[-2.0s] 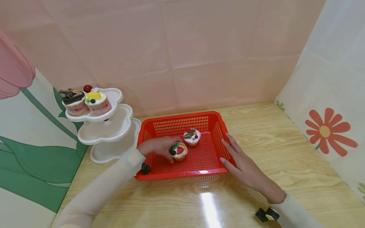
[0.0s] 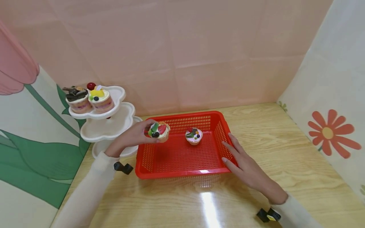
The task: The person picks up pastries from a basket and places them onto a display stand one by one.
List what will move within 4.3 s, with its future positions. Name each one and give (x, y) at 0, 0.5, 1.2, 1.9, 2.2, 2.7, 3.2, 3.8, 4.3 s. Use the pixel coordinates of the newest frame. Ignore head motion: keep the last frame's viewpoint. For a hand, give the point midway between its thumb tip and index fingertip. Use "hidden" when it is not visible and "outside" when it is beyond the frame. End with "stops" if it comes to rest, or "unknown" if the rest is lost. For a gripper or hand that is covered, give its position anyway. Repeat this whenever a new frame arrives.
cream cupcake with strawberry and green leaves: (160, 132) (147, 131) (129, 131) (120, 126) (118, 123) stops
left hand: (166, 135) (155, 134) (137, 132) (128, 126) (125, 122) (124, 121) (125, 121) (122, 125) (112, 132)

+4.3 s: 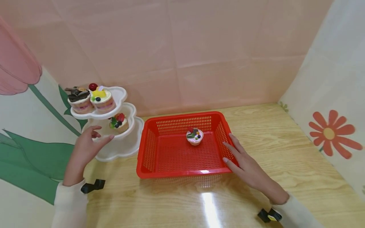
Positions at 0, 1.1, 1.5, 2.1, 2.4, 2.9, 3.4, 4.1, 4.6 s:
left hand: (113, 132) (143, 137) (159, 133) (180, 125) (190, 125) (197, 130) (202, 134) (201, 136) (199, 139)

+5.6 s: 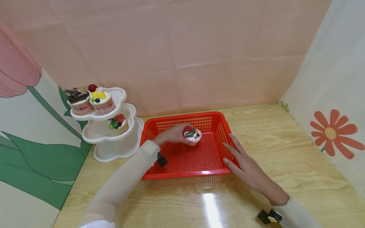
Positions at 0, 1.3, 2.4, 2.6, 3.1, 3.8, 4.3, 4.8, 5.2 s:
pink-frosted cupcake with mixed fruit: (193, 135) (183, 125) (163, 128) (158, 129) (144, 135) (126, 142) (113, 144) (100, 141) (93, 137)
left hand: (199, 137) (192, 126) (171, 129) (165, 131) (152, 137) (135, 141) (122, 143) (109, 140) (102, 137)

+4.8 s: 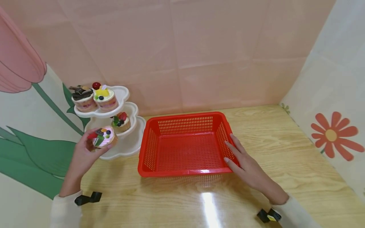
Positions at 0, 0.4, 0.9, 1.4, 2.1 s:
pink-frosted cupcake with mixed fruit: (103, 138) (96, 134) (95, 131) (94, 127) (95, 126)
left hand: (111, 137) (105, 134) (103, 129) stops

